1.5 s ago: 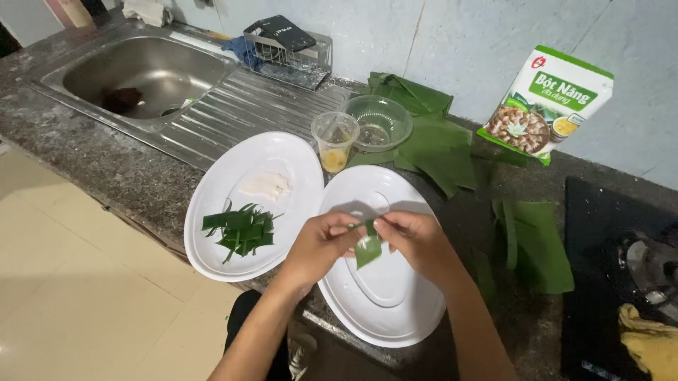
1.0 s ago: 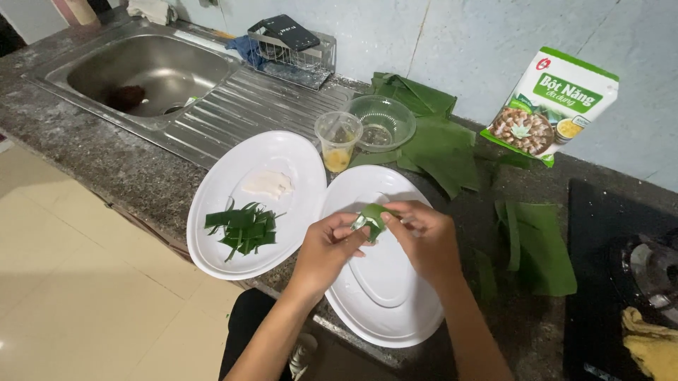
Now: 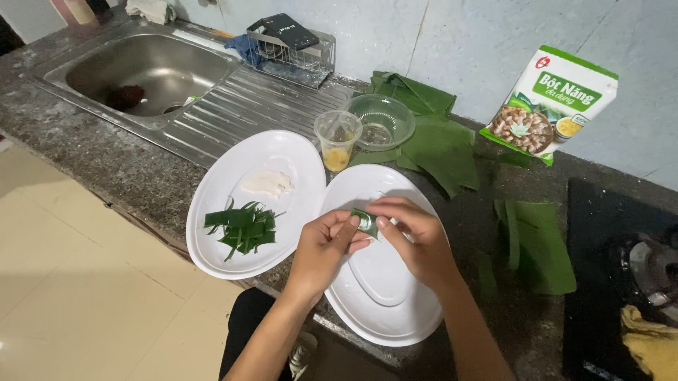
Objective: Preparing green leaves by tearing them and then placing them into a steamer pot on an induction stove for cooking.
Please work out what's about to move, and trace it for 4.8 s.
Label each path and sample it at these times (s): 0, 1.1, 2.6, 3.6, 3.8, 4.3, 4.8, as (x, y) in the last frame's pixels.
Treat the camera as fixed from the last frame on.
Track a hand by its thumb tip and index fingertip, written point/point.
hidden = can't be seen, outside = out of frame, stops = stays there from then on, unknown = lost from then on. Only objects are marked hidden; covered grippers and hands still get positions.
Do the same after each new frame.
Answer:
small folded banana leaf packet: (364, 222) (373, 233) (374, 228) (356, 192) (366, 211) stops
long banana leaf strip: (513, 236) (513, 236) (509, 233) (364, 229) (370, 258) (365, 263) (371, 266)
left hand: (358, 217)/(368, 219) (365, 225)/(369, 228) (365, 238)/(379, 224) (365, 198)/(363, 195) (370, 223)/(369, 217) stops
right hand: (378, 220)/(366, 211) (374, 218)/(371, 219) (513, 228)/(536, 226) (381, 214)/(380, 205) (385, 208)/(380, 205) (377, 227)/(377, 223) (379, 225)/(379, 224)

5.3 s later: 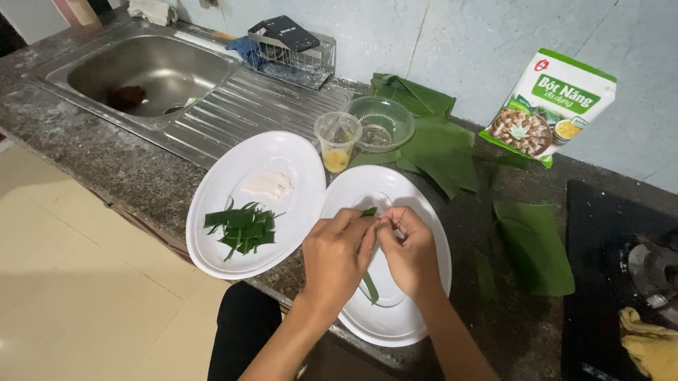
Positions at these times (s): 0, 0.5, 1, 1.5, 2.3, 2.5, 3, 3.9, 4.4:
small folded banana leaf packet: (368, 214) (273, 168) (367, 191) (368, 198) (387, 241) (382, 236) (375, 244) (383, 244) (381, 239)
long banana leaf strip: (368, 273) (323, 193) (399, 240) (466, 243) (483, 239) stops
thin banana leaf tie: hidden hidden (386, 281) (415, 261) (401, 260) (365, 254) (365, 268) (381, 263) (371, 259)
left hand: (375, 224)/(377, 224) (272, 170)/(276, 166) (376, 199)/(376, 193) (371, 203)/(371, 193) (382, 238)/(383, 234) (382, 233)/(380, 232) (378, 244)/(376, 235) stops
right hand: (384, 222)/(379, 225) (595, 205)/(586, 200) (404, 231)/(397, 231) (466, 211)/(466, 210) (403, 215)/(401, 210) (394, 216)/(390, 215) (398, 215)/(395, 215) (398, 210)/(394, 215) (400, 210)/(386, 219)

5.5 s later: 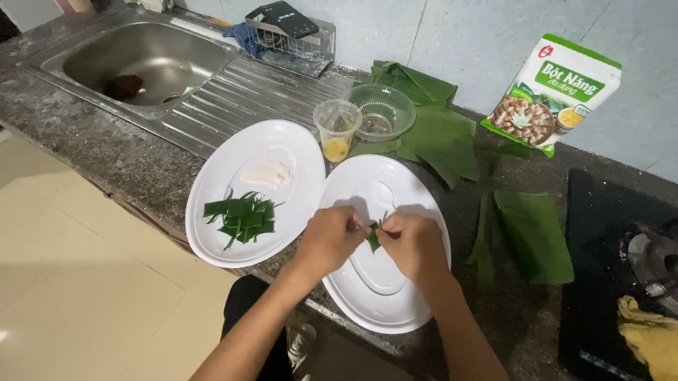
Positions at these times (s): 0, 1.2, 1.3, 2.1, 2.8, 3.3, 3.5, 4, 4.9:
left hand: (364, 230)/(360, 231) (373, 228)/(376, 227) (377, 235)/(374, 231) (371, 222)/(370, 238) (371, 224)/(370, 237) (370, 225)/(372, 237) (377, 226)/(377, 227) (373, 234)/(371, 231) (373, 235)/(367, 234)

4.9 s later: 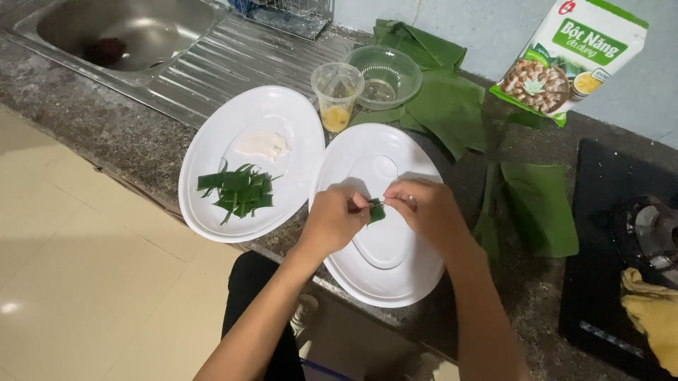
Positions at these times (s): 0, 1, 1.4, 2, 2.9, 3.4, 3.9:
small folded banana leaf packet: (375, 211) (366, 189) (367, 190) (366, 180) (377, 182) (377, 185) (376, 190)
thin banana leaf tie: (379, 202) (383, 185) (383, 189) (374, 183) (374, 182) (370, 186) (371, 193)
left hand: (373, 209)/(367, 208) (350, 187)/(354, 189) (357, 186)/(353, 185) (363, 180)/(344, 172) (369, 185)/(351, 174) (382, 183)/(357, 168) (374, 196)/(352, 182)
right hand: (389, 200)/(385, 195) (394, 194)/(378, 194) (387, 199)/(378, 197) (388, 185)/(391, 181) (385, 188)/(382, 196) (385, 188)/(381, 201) (378, 196)/(380, 204)

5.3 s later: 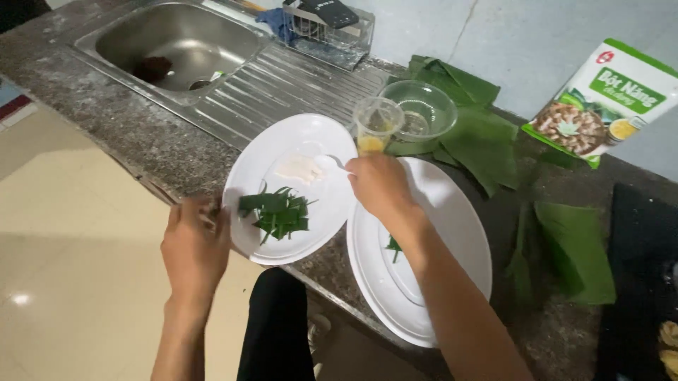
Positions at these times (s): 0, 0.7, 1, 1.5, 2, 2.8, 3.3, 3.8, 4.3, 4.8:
white plastic spoon: (337, 165) (349, 184) stops
white oval plate with dough: (289, 188) (287, 199) (270, 212) (320, 213) (350, 213) (333, 215) (334, 218) (329, 215) (300, 203) (301, 204)
pile of tied leaf packets: (275, 213) (275, 213) (275, 213) (275, 213) (393, 229) (390, 243) (387, 252) (392, 253) (411, 251) (400, 252)
left hand: (224, 211)/(207, 209) (266, 254)/(254, 243) (263, 266)/(246, 252) (349, 291)/(336, 262) (304, 244)/(299, 217) (292, 246)/(287, 227) (292, 245)/(290, 220) (288, 241)/(287, 221) (258, 236)/(251, 206) (256, 237)/(254, 214)
right hand: (355, 178)/(349, 175) (372, 191)/(374, 191) (376, 232)/(372, 227) (406, 240)/(402, 251) (412, 234)/(420, 212) (391, 253)/(393, 249) (380, 257)/(376, 250) (389, 263)/(375, 247) (413, 265)/(402, 254) (379, 269)/(380, 267)

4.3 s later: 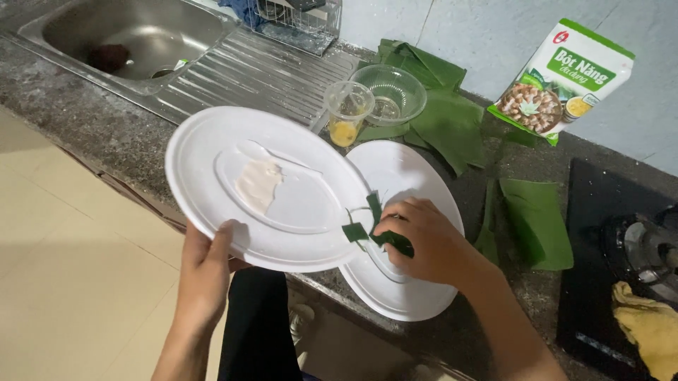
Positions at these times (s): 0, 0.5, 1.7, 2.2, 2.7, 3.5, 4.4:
white oval plate with dough: (269, 188) (270, 189) (237, 180) (248, 146) stops
white oval plate: (400, 230) (400, 230) (400, 230) (400, 230) (413, 208) (570, 75) hidden
left hand: (228, 225)/(220, 195) (226, 226)/(224, 204) (194, 205)/(197, 192) (249, 264)/(249, 261) (343, 223)/(336, 221) (364, 158)/(361, 164) unknown
right hand: (387, 245)/(376, 236) (353, 251)/(354, 248) (422, 255)/(418, 249) (461, 264)/(471, 247) (457, 226)/(461, 220) (578, 211)/(562, 211) unknown

